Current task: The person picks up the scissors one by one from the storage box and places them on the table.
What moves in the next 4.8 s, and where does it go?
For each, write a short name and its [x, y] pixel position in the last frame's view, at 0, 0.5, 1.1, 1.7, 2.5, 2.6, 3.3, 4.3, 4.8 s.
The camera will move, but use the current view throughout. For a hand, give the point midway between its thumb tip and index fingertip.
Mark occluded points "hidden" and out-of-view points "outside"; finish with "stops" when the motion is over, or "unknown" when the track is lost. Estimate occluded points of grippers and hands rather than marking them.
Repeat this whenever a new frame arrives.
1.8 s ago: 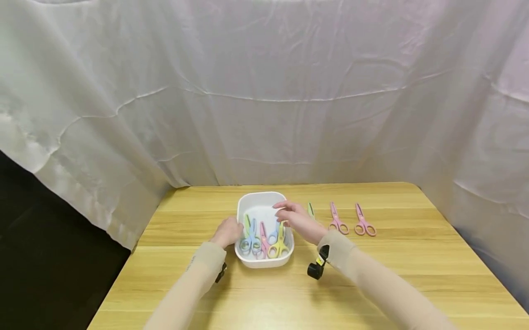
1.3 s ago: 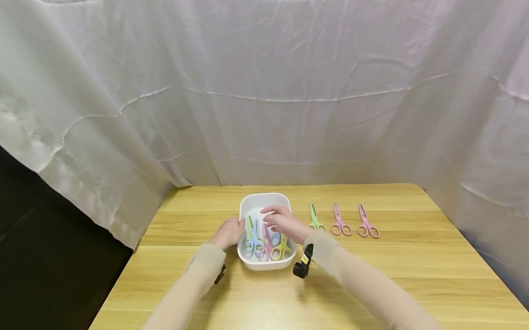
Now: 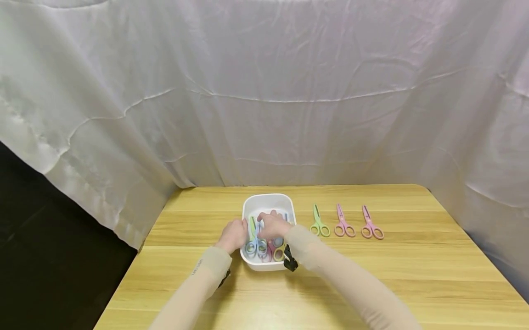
light blue scissors: [257, 241] [257, 241] [257, 241] [259, 241] [260, 240] [261, 239] [265, 237] [271, 234] [269, 229]
right hand: [260, 229] [264, 234] [263, 235] [265, 240] [268, 243] [269, 243] [272, 234] [272, 230] [266, 227]

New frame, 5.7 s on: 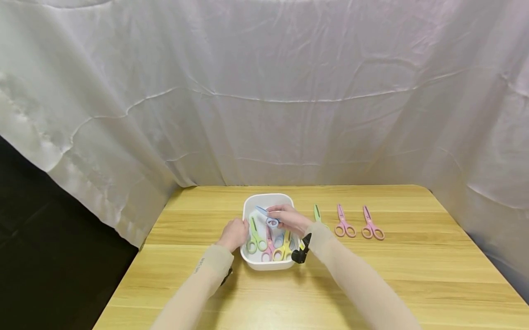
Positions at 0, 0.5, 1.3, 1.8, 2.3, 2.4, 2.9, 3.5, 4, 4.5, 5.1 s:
light blue scissors: [269, 217] [273, 212] [286, 211] [295, 213] [306, 213] [308, 214] [320, 218] [335, 219] [348, 220] [366, 221] [387, 218]
right hand: [268, 214] [271, 209] [287, 206] [297, 209] [308, 211] [310, 212] [321, 215] [337, 216] [350, 217] [367, 217] [386, 215]

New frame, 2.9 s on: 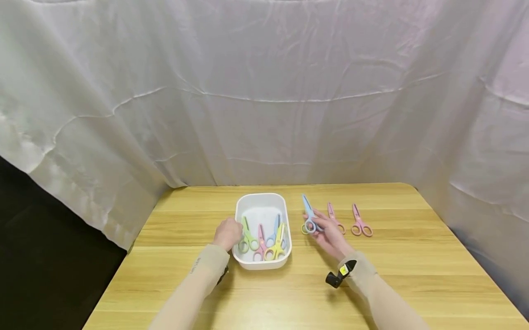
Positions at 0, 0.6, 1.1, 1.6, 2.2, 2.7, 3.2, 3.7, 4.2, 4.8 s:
light blue scissors: [311, 216] [325, 217] [338, 218] [355, 219] [375, 216] [386, 217] [390, 219] [385, 219] stops
right hand: [312, 214] [328, 214] [340, 215] [356, 215] [374, 213] [386, 216] stops

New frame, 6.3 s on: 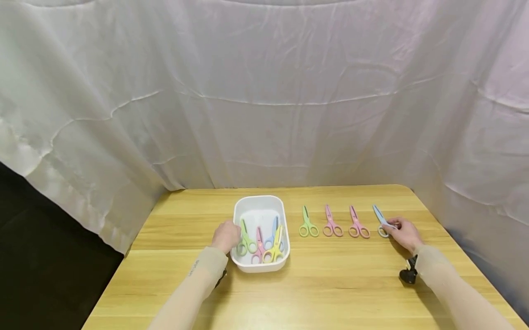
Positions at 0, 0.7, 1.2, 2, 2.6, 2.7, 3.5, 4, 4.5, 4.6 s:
right hand: [387, 223] [388, 225] [390, 226] [389, 226] [390, 225] [391, 223] [367, 207] [317, 210] [286, 223] [283, 227]

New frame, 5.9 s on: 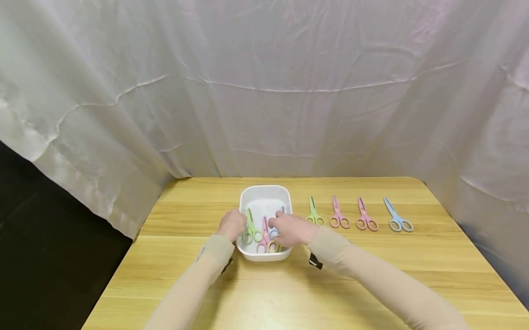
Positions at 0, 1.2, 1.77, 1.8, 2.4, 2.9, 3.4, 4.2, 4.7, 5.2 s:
yellow scissors: [277, 247] [275, 244] [272, 238] [271, 238] [267, 237] [267, 238] [266, 235] [265, 233] [267, 232] [265, 228]
right hand: [273, 233] [271, 243] [266, 233] [265, 233] [264, 229] [264, 236] [265, 232] [266, 228] [266, 228] [264, 221]

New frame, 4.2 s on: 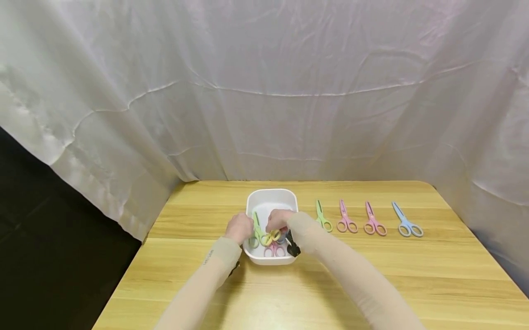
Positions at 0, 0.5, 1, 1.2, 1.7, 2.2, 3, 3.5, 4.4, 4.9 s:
yellow scissors: [272, 236] [274, 234] [272, 230] [271, 228] [271, 217] [272, 215] [274, 215] [278, 217] [300, 218] [314, 223]
right hand: [272, 232] [272, 231] [270, 224] [269, 223] [268, 212] [271, 209] [274, 207] [277, 209] [300, 209] [312, 213]

